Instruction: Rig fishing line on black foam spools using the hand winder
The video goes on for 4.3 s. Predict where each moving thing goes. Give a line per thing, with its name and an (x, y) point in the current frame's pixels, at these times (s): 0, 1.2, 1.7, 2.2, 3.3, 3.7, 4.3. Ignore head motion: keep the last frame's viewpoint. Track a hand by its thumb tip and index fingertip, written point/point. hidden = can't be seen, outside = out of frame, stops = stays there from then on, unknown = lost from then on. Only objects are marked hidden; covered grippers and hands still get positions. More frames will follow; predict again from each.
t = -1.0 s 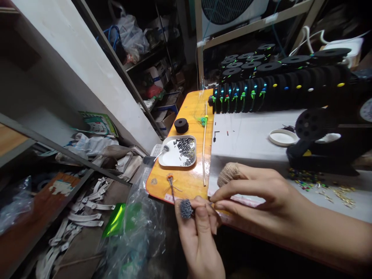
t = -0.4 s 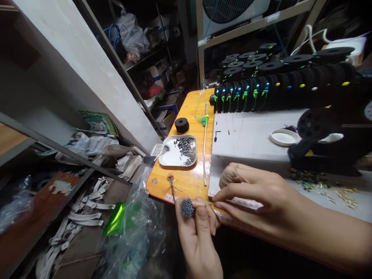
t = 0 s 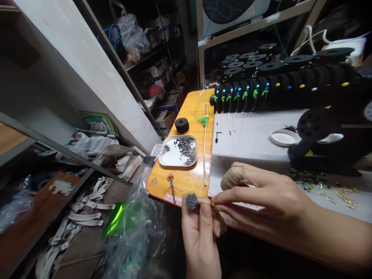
grey bundle of line stoppers on wires: (192, 202) hidden (163, 167) hidden (181, 198) (164, 196) (169, 147)
right hand: (222, 206)/(214, 207) (229, 225)/(213, 227) (230, 195)/(222, 202) (225, 185)/(223, 194) (235, 210)/(240, 222) (232, 206)/(240, 220) (234, 224)/(222, 229)

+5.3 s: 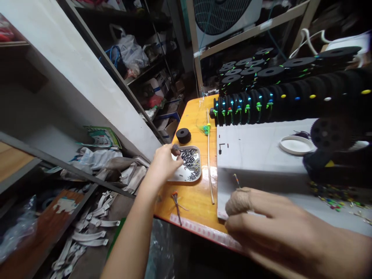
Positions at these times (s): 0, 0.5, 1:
grey bundle of line stoppers on wires: (175, 151) (187, 218) (192, 221)
left hand: (180, 161)/(181, 159) (221, 225)/(217, 218) (222, 228)/(221, 224)
right hand: (243, 232)/(234, 243) (256, 239)/(262, 255) (258, 245)/(266, 260)

